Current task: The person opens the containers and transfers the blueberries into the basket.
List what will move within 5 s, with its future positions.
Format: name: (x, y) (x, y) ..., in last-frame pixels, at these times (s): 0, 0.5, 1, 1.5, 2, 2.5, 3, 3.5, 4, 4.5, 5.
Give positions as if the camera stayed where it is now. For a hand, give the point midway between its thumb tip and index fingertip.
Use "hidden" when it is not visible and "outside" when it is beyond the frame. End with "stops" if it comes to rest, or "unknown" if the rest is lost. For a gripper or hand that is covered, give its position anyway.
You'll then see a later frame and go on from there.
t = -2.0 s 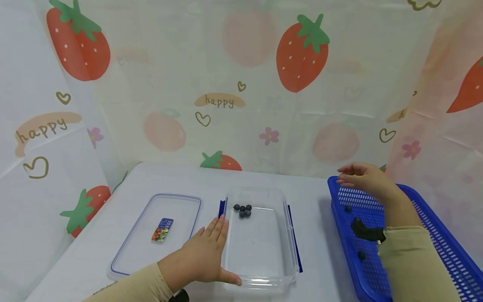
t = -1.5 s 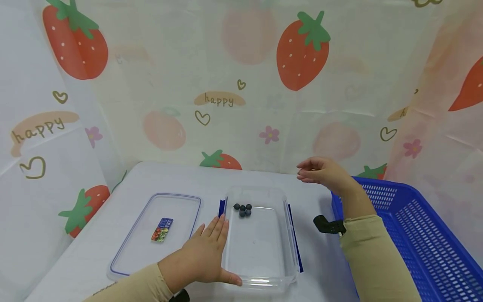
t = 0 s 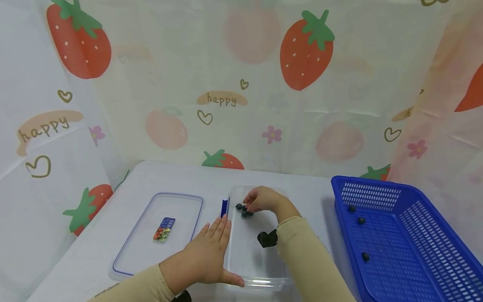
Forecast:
dark blueberry: (244, 214) (241, 214) (234, 220) (234, 229) (234, 225) (233, 212) (243, 190) (276, 176) (320, 171) (366, 184) (396, 204)
right hand: (243, 203) (240, 208) (235, 213) (235, 218) (233, 221) (231, 206) (241, 189) (271, 177) (311, 173) (354, 185) (381, 201)

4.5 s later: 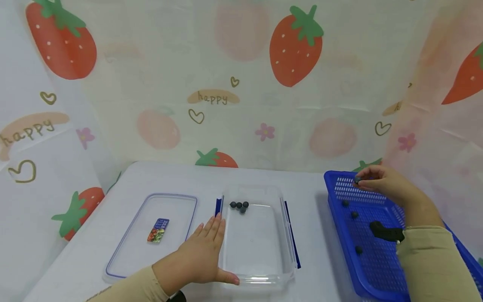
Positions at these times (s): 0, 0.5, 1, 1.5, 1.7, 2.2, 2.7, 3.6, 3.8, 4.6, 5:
dark blueberry: (357, 179) (387, 198) (392, 208) (372, 208) stops
right hand: (346, 180) (373, 195) (379, 205) (385, 201) (385, 200) (384, 189) (352, 171) (273, 165) (261, 170) (238, 187) (237, 196)

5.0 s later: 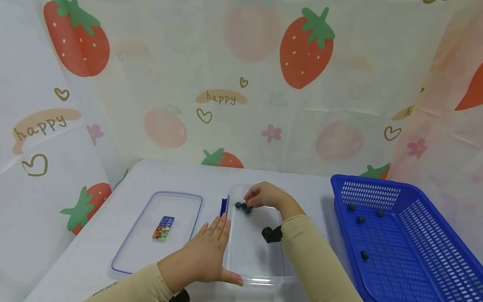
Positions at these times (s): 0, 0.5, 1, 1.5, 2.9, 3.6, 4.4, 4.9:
dark blueberry: (248, 211) (248, 211) (244, 215) (244, 220) (264, 183) (308, 176) (369, 203) (386, 215)
right hand: (243, 197) (245, 204) (243, 210) (242, 216) (260, 183) (299, 174) (357, 200) (372, 211)

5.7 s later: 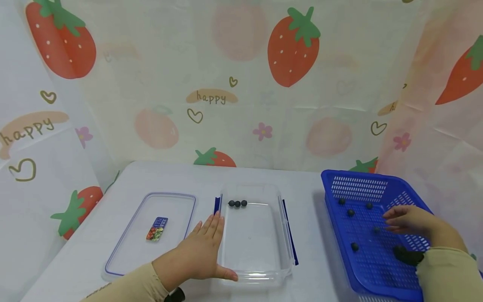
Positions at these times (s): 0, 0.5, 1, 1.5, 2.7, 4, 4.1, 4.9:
dark blueberry: (238, 204) (238, 204) (238, 204) (238, 204) (238, 204) (229, 211) (229, 212) (226, 202)
right hand: (373, 217) (373, 204) (339, 182) (285, 177) (232, 196) (230, 209) (229, 209) (224, 199)

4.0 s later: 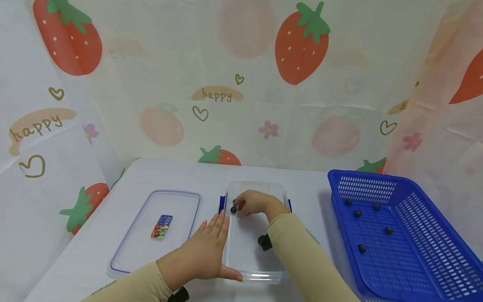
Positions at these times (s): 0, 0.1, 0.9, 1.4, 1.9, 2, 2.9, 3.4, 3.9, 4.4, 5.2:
dark blueberry: (234, 210) (233, 210) (231, 201) (239, 187) (265, 174) (272, 172) (355, 176) (383, 206) (387, 223) (366, 224) (366, 224)
right hand: (235, 207) (234, 208) (229, 198) (236, 186) (260, 174) (266, 172) (343, 178) (371, 203) (374, 219) (374, 218) (338, 178)

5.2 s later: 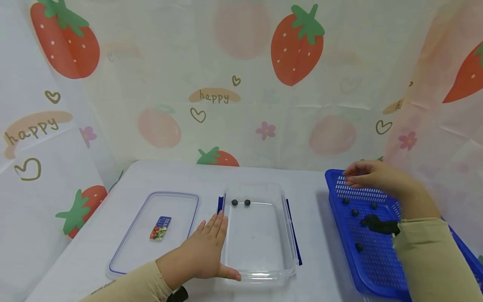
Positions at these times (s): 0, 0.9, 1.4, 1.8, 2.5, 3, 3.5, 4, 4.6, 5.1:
dark blueberry: (235, 202) (235, 202) (235, 202) (235, 202) (231, 205) (231, 208) (230, 200) (229, 197) (253, 174) (300, 175)
right hand: (335, 178) (248, 180) (235, 193) (234, 199) (230, 204) (228, 204) (228, 198) (228, 193) (250, 175) (293, 175)

